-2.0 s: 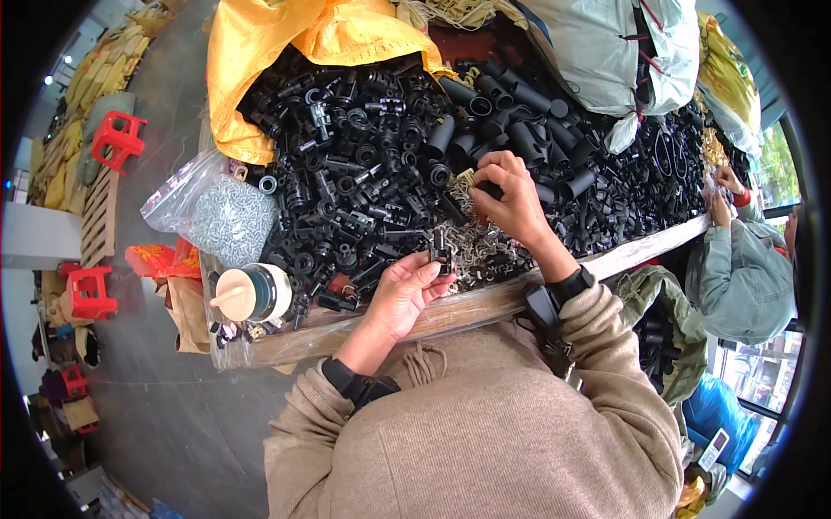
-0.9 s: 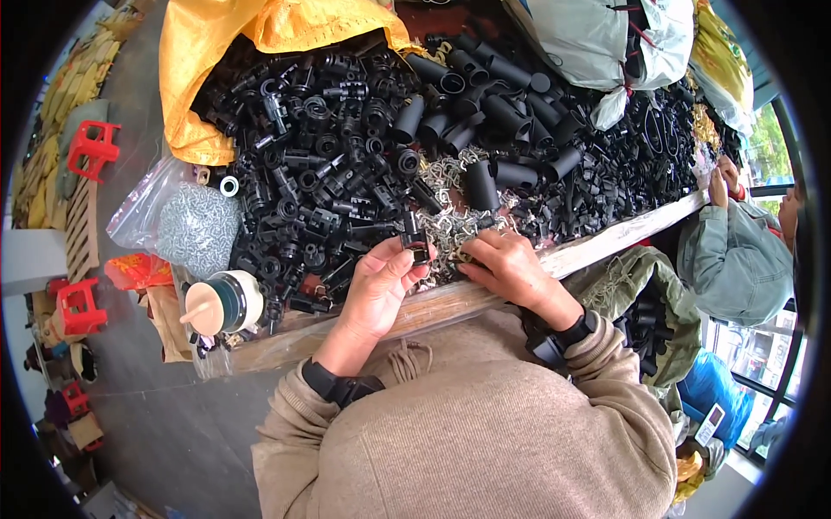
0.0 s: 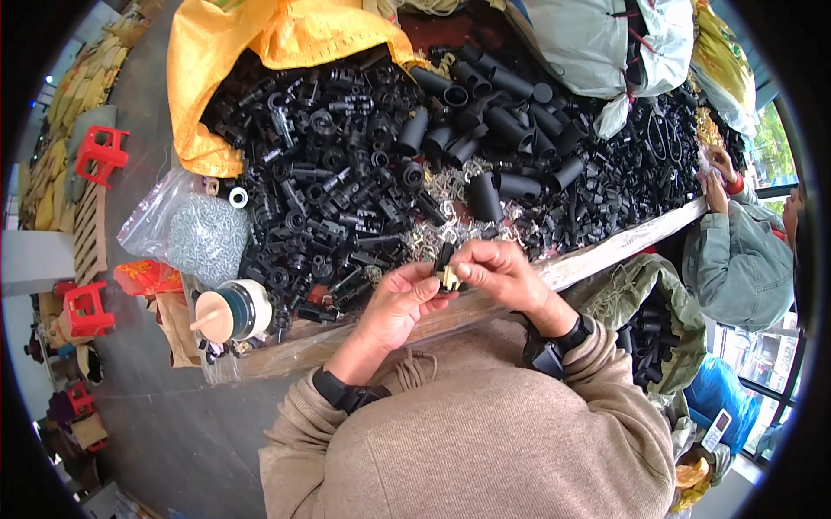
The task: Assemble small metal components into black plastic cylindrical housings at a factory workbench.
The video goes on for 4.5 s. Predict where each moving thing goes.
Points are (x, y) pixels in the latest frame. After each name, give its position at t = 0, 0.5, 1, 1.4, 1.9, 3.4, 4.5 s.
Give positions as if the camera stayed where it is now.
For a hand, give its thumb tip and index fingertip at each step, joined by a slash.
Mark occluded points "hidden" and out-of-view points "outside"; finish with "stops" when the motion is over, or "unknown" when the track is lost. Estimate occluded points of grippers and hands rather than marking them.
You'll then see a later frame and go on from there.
black plastic cylindrical housing: (484, 197) (484, 197) (484, 197) (484, 197) (484, 197) (476, 265) (475, 282)
small brass clip: (448, 278) (438, 276) (435, 272) (450, 262) (454, 271) (438, 260) hidden
small black plastic button: hidden hidden (513, 213) (464, 261) (466, 259) hidden hidden
left hand: (432, 280)/(442, 267) (431, 279)/(443, 272) (428, 272)/(440, 267) (442, 265)/(453, 258) (446, 266)/(459, 269) (445, 265)/(446, 249) (458, 291)/(434, 219)
right hand: (459, 268)/(455, 271) (498, 246)/(501, 240) (516, 225)/(516, 213) (470, 275)/(463, 249) (466, 265)/(473, 237) (489, 270)/(465, 244) (505, 321)/(438, 239)

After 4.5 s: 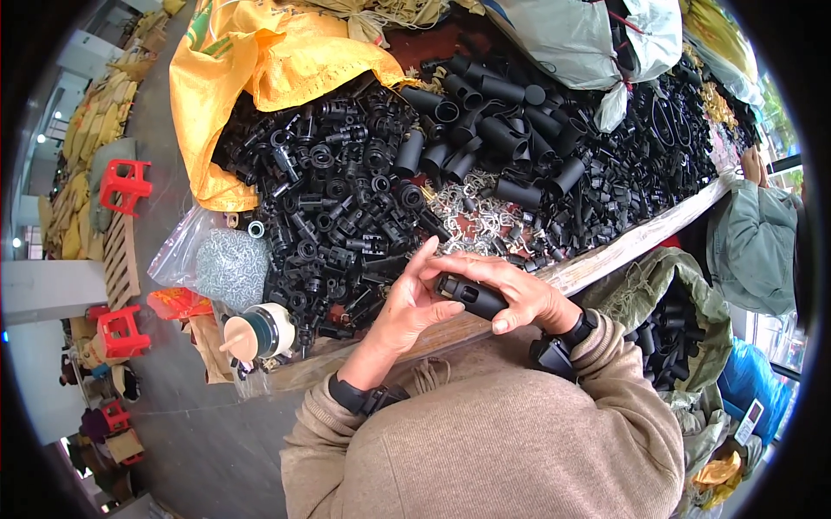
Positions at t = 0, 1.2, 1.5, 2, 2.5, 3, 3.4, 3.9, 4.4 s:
black plastic cylindrical housing: (475, 297) (483, 304) (487, 306) (492, 311) (490, 303) (500, 295) (671, 323) (568, 337) (608, 350)
black plastic inner core: (448, 285) (456, 284) (461, 288) (465, 292) (464, 286) hidden hidden hidden hidden
left hand: (461, 306)/(437, 237) (461, 303)/(461, 259) (460, 303)/(454, 255) (469, 312)/(459, 257) (472, 308)/(457, 249) (472, 301)/(451, 255) (447, 279)/(429, 229) (569, 288)/(563, 241) (461, 265)/(458, 232)
right hand: (499, 336)/(436, 259) (515, 293)/(454, 259) (526, 296)/(461, 263) (534, 301)/(466, 269) (526, 290)/(465, 254) (524, 282)/(485, 263) (693, 309)/(671, 284) (616, 322)/(558, 301) (606, 337)/(600, 314)

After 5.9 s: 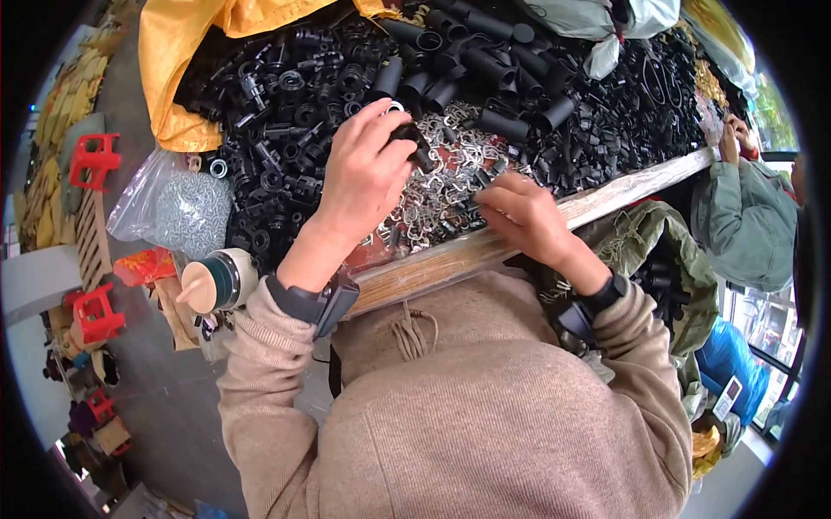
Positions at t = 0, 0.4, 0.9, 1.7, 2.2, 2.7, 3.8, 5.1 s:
black plastic inner core: (415, 147) (400, 206) (377, 215) (387, 197) (381, 202) (381, 202) (384, 204) (378, 208)
left hand: (404, 165)/(410, 152) (400, 218)/(397, 202) (406, 232)/(409, 221) (418, 205)/(414, 194) (406, 202)/(403, 199) (404, 202)/(403, 195) (410, 202)/(409, 206) (409, 204)/(402, 205)
right hand: (491, 213)/(486, 200) (468, 197)/(469, 190) (472, 177)/(475, 176) (425, 195)/(418, 182) (420, 199)/(414, 193) (425, 213)/(418, 198) (421, 209)/(420, 206) (418, 205)/(412, 205)

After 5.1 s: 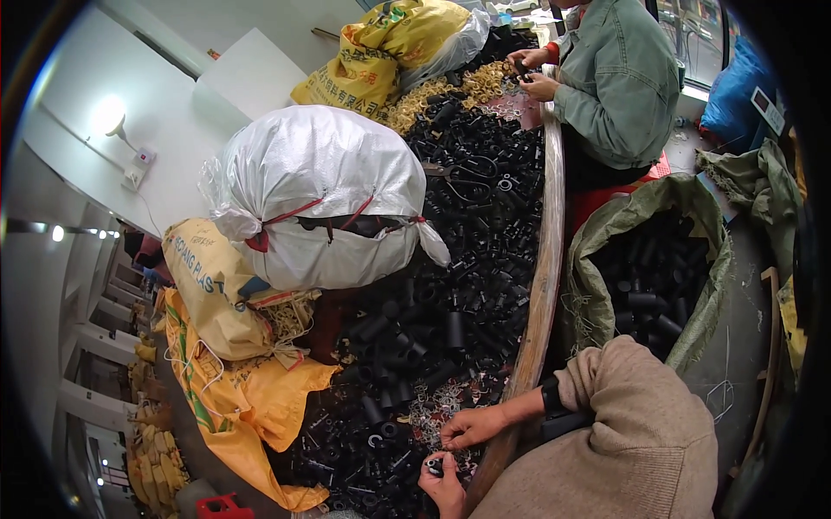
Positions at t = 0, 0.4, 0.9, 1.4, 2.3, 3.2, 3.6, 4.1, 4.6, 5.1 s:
black plastic inner core: (435, 467) (430, 471) (432, 466) (441, 447) hidden (459, 444) (457, 452) (453, 456) (440, 453) (441, 452)
small silver metal clip: hidden hidden hidden hidden hidden hidden hidden (438, 410) (452, 441) (459, 442)
left hand: (446, 453)/(445, 455) (441, 456)/(440, 457) (441, 455)/(442, 455) (440, 454)/(438, 442) (465, 451)/(470, 438) (454, 453)/(464, 439) (452, 462)/(461, 450) (448, 467)/(454, 452) (434, 463)/(442, 448) (437, 464)/(445, 448)
right hand: (451, 449)/(452, 448) (452, 454)/(447, 449) (456, 457)/(457, 449) (464, 456)/(459, 449) (478, 449)/(478, 442) (475, 448)/(463, 445) (451, 426)/(437, 420) (442, 410)/(437, 407) (453, 440)/(454, 440) (458, 440)/(461, 437)

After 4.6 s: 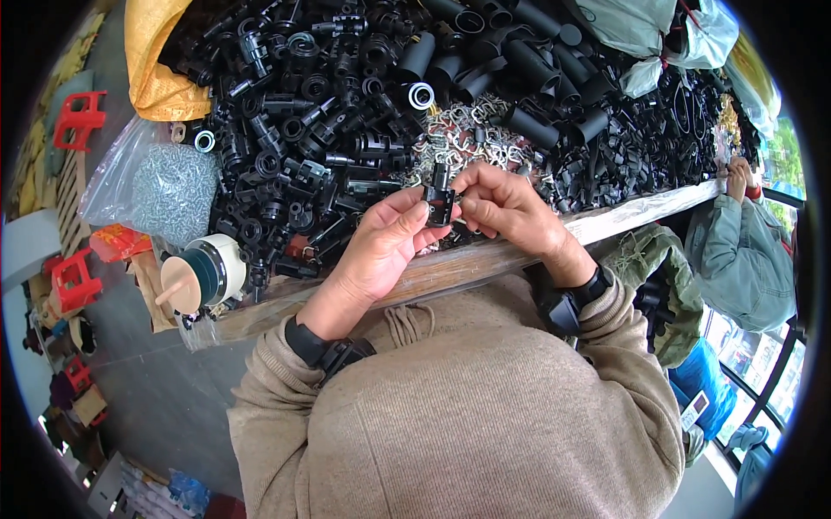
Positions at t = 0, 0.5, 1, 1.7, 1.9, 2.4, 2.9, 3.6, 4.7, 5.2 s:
black plastic inner core: (439, 197) (439, 198) (449, 207) (449, 213) (446, 212) (433, 204) (446, 197) (454, 214) (436, 209) (438, 204)
small brass clip: hidden hidden hidden hidden hidden (440, 122) (483, 167) (458, 233) (437, 218) (442, 213)
small silver metal clip: (457, 199) (462, 208) (456, 220) hidden hidden hidden hidden hidden hidden hidden
left hand: (421, 203)/(444, 193) (421, 206)/(444, 198) (435, 218)/(450, 206) (440, 228)/(452, 220) (438, 226)/(450, 217) (425, 222)/(435, 206) (437, 211)/(448, 198) (442, 234)/(452, 226) (425, 217)/(442, 213) (433, 216)/(444, 206)
right hand: (465, 199)/(456, 199) (467, 207)/(470, 206) (463, 218)/(470, 215) (460, 233)/(468, 222) (457, 219)/(461, 206) (448, 128)/(452, 116) (494, 159)/(487, 175) (465, 223)/(471, 227) (492, 194)/(488, 176) (498, 187)/(501, 174)

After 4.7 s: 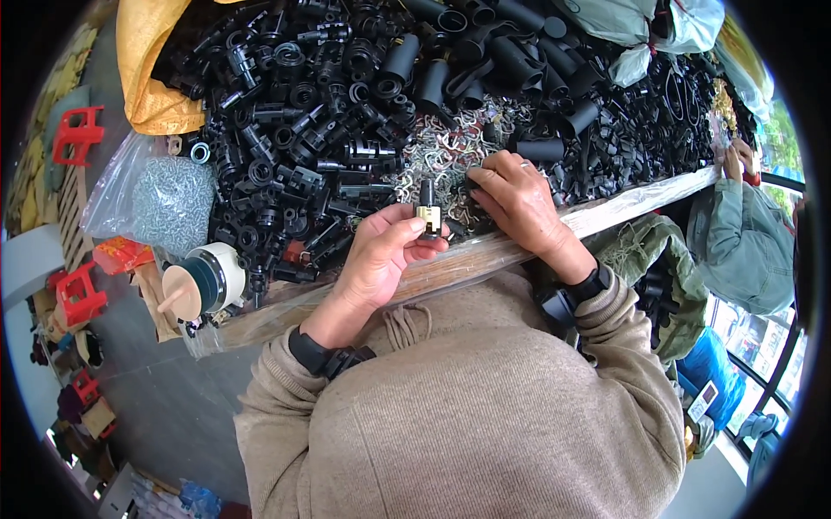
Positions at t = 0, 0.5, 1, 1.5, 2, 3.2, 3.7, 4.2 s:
black plastic cylindrical housing: (539, 151) (539, 151) (539, 151) (539, 151) (550, 134) (487, 227) (468, 225) (498, 277)
black plastic inner core: (427, 209) (429, 203) (447, 198) (460, 214) (446, 213) (442, 224) hidden hidden
small brass clip: (428, 218) (433, 213) (450, 212) (452, 227) (441, 224) (440, 225) hidden hidden
left hand: (416, 217)/(434, 213) (425, 216)/(435, 206) (441, 215)/(447, 201) (450, 226)/(463, 224) (437, 218)/(445, 206) (449, 232)/(452, 211) (446, 223)/(449, 213) (471, 256)/(464, 215)
right hand: (484, 191)/(479, 174) (490, 184)/(491, 171) (461, 219)/(457, 193) (488, 218)/(489, 196) (546, 156)/(552, 118) (478, 252)/(470, 211) (462, 255)/(451, 206) (492, 318)/(454, 241)

